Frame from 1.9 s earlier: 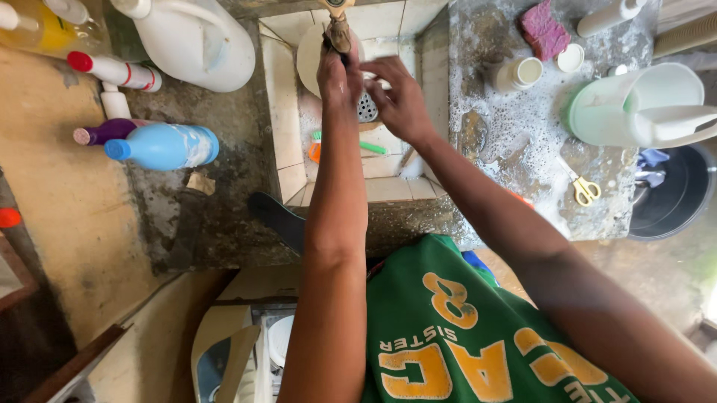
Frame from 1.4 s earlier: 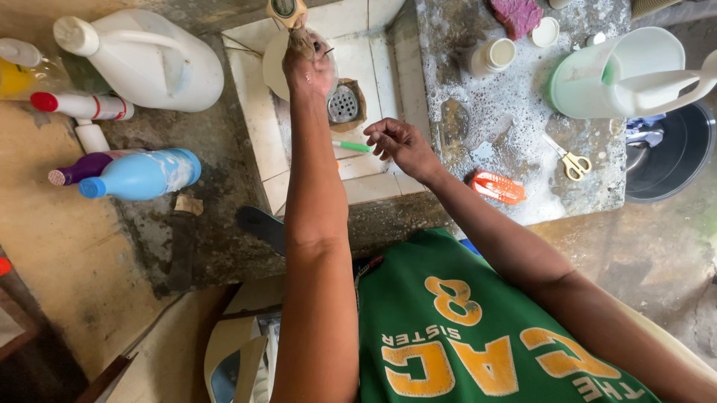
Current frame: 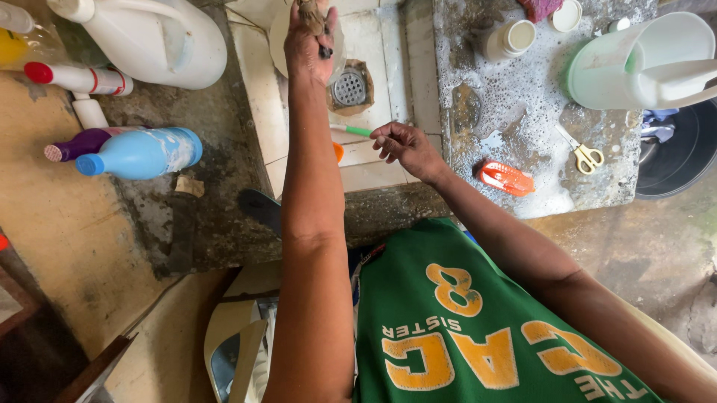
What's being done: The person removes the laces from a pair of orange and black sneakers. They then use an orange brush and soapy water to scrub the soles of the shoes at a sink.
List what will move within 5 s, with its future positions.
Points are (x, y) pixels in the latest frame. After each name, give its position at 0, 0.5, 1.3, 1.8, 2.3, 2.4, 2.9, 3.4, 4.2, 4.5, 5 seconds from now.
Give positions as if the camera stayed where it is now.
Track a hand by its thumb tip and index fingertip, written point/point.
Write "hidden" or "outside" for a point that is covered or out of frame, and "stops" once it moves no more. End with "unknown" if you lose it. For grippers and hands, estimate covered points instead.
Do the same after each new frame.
black shoelace: (325, 49) (314, 48) (316, 65) (314, 62) (373, 142) (372, 149) (350, 150) (335, 27) (334, 50) (324, 61) hidden
dark insole with teal underside: (261, 209) (261, 209) (261, 209) (261, 209) (298, 231) (300, 228) (306, 190) (339, 61) (297, 54) (286, 57) (317, 29)
left hand: (314, 19)/outside (299, 18)/(301, 8) (273, 41)/(299, 57) (272, 96)/(253, 78) (275, 206)/(247, 220) (274, 201)/(258, 212) (282, 146)/(269, 145) outside (266, 82)/(258, 79) (269, 60)/(259, 56) (264, 17)/(273, 9)
right hand: (379, 139)/(374, 140) (378, 143)/(373, 145) (317, 37)/(318, 42) (314, 34)/(308, 46) (353, 135)/(346, 135) (354, 156)/(349, 153) (333, 161)/(329, 144) (329, 6)/(333, 20) outside (298, 24)/(302, 25) outside/(324, 18)

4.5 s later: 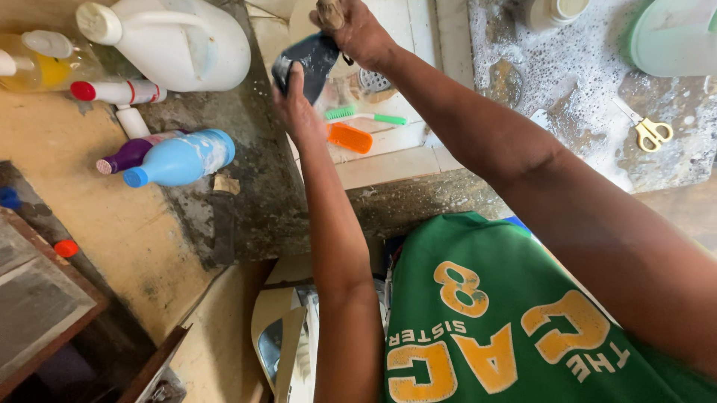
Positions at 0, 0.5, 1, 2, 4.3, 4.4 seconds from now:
black shoelace: (347, 58) hidden hidden (442, 117) hidden hidden
dark insole with teal underside: (307, 63) (336, 23) (337, 103) (340, 313) (356, 303) (346, 352)
left hand: (291, 64)/(282, 58) (284, 16)/(293, 5) (284, 24)/(316, 32) (316, 250)/(310, 247) (378, 238)/(366, 240) (377, 264)/(370, 262)
right hand: (317, 22)/(322, 22) outside/(345, 10) (325, 18)/(334, 25) (430, 71)/(437, 94) unknown

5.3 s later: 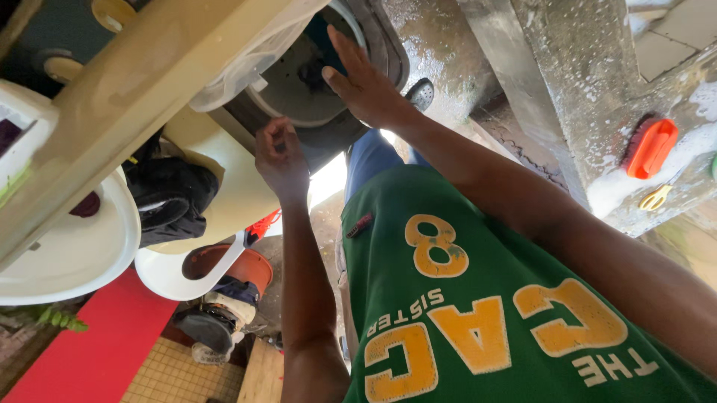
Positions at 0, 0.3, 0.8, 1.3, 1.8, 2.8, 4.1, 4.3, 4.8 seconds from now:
beige washing machine lid: (129, 90) (129, 90) (129, 90) (274, 93) (303, 92) (312, 166) stops
translucent perforated spinner cover: (255, 62) (255, 62) (305, 77) (363, 93) hidden hidden hidden hidden hidden
orange and black sneaker: hidden hidden hidden (287, 228) (287, 228) (287, 228) (287, 228) (258, 253) (324, 369)
orange shoelace: hidden hidden hidden hidden hidden hidden (277, 224) (276, 222) (324, 238)
left hand: (288, 126)/(286, 121) (279, 131)/(277, 122) (321, 156)/(297, 143) (99, 274)/(134, 191) (255, 156)/(258, 153) (335, 139)/(339, 148) (277, 232)/(269, 230) (281, 226)/(274, 228) (324, 251)/(327, 243)
right hand: (331, 70)/(333, 34) (393, 92)/(383, 88) (416, 78)/(404, 70) (386, 28)/(373, 1) (390, 118)/(388, 74) (487, 181)/(485, 167) (444, 257)/(440, 257) (436, 259)/(433, 259) (393, 268)/(393, 248)

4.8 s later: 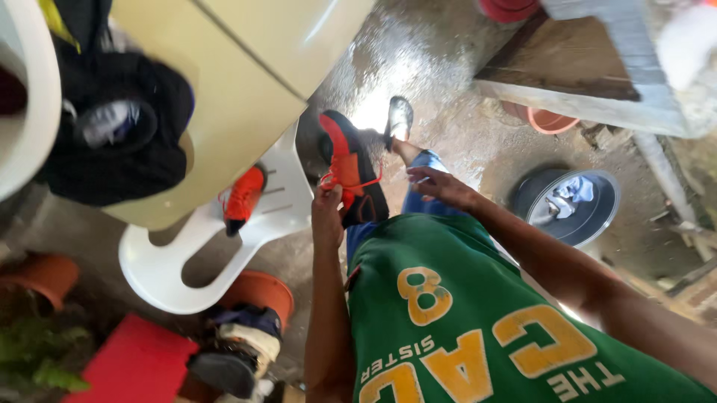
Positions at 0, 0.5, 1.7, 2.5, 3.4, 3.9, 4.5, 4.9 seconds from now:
orange and black sneaker: (352, 168) (703, 224) outside outside outside outside outside outside
orange shoelace: (334, 177) (470, 172) outside hidden outside outside outside outside
left hand: (338, 189)/(338, 183) (466, 174)/(462, 167) (612, 56)/(604, 47) outside outside outside outside outside
right hand: (416, 187)/(411, 173) (515, 243)/(521, 167) (711, 88)/(641, 61) outside outside outside outside outside

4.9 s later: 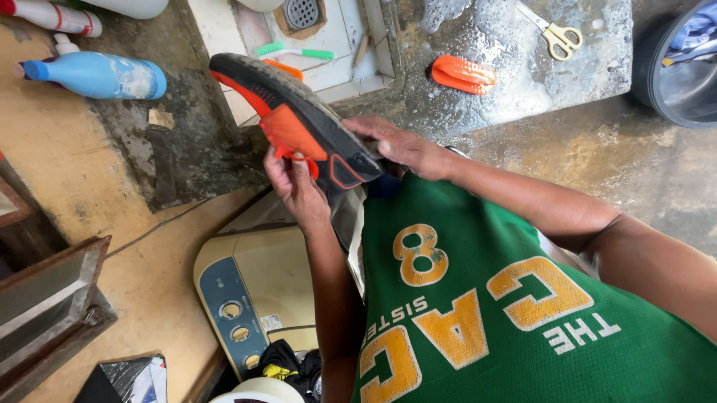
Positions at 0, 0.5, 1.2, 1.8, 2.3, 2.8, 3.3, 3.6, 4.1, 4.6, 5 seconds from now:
orange and black sneaker: (296, 121) (321, 110) (327, 124) (330, 128) (329, 128) (330, 131) (335, 121) (332, 114) (335, 121) (340, 122) (313, 102)
orange shoelace: (288, 151) (306, 133) (320, 134) (339, 132) (341, 130) (342, 141) (339, 128) (335, 121) (336, 132) (338, 131) (330, 120)
left hand: (299, 155)/(285, 139) (304, 157)/(297, 158) (329, 152)/(318, 142) (344, 136)/(337, 135) (345, 137)/(339, 134) (335, 145)/(335, 146) (341, 148)/(321, 135) (337, 144)/(316, 135) (334, 144)/(315, 138) (318, 142)/(313, 138) (293, 135)/(288, 128)
right hand: (379, 159)/(347, 122) (387, 145)/(365, 121) (385, 142)/(365, 133) (360, 145)/(363, 128) (353, 141)/(358, 126) (352, 130)/(362, 126) (362, 124)/(364, 108) (364, 128)/(355, 125) (358, 155)/(364, 141) (366, 132)/(365, 142) (410, 144)/(410, 156)

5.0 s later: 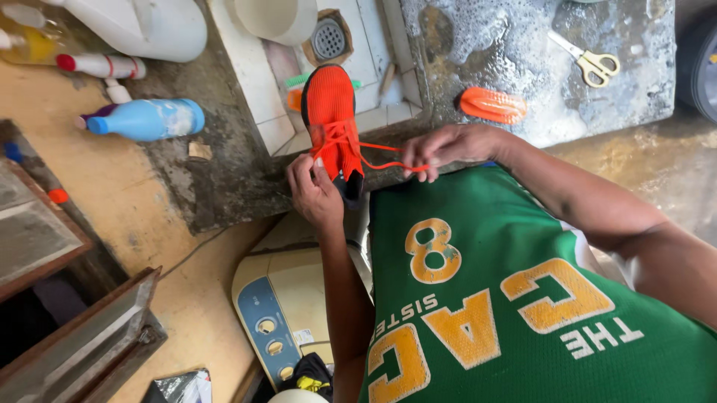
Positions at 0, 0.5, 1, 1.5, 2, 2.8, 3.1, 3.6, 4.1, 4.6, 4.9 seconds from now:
orange and black sneaker: (334, 129) (352, 100) (369, 95) (369, 98) (422, 45) (444, 66) (437, 75) (427, 81) (414, 100) (425, 63) (408, 88)
orange shoelace: (352, 146) (355, 111) (354, 105) (349, 129) (388, 63) (439, 76) (427, 93) (377, 103) (401, 106) (360, 103) (384, 97)
left hand: (316, 162)/(312, 155) (339, 145)/(333, 140) (348, 144)/(344, 139) (347, 134)/(329, 116) (381, 43)/(380, 33) (404, 66)/(410, 62) (386, 103)/(388, 114) (320, 120)/(327, 118) (402, 135)/(399, 113) (309, 134)/(310, 139) (370, 125)/(356, 109)
right hand: (432, 164)/(431, 174) (395, 126)/(407, 93) (420, 91)/(375, 118) (423, 192)/(408, 52) (473, 122)/(449, 17) (483, 109)/(427, 78) (485, 106)/(429, 81) (467, 131)/(427, 88) (446, 146)/(427, 118) (454, 116)/(435, 85) (435, 128)/(413, 93)

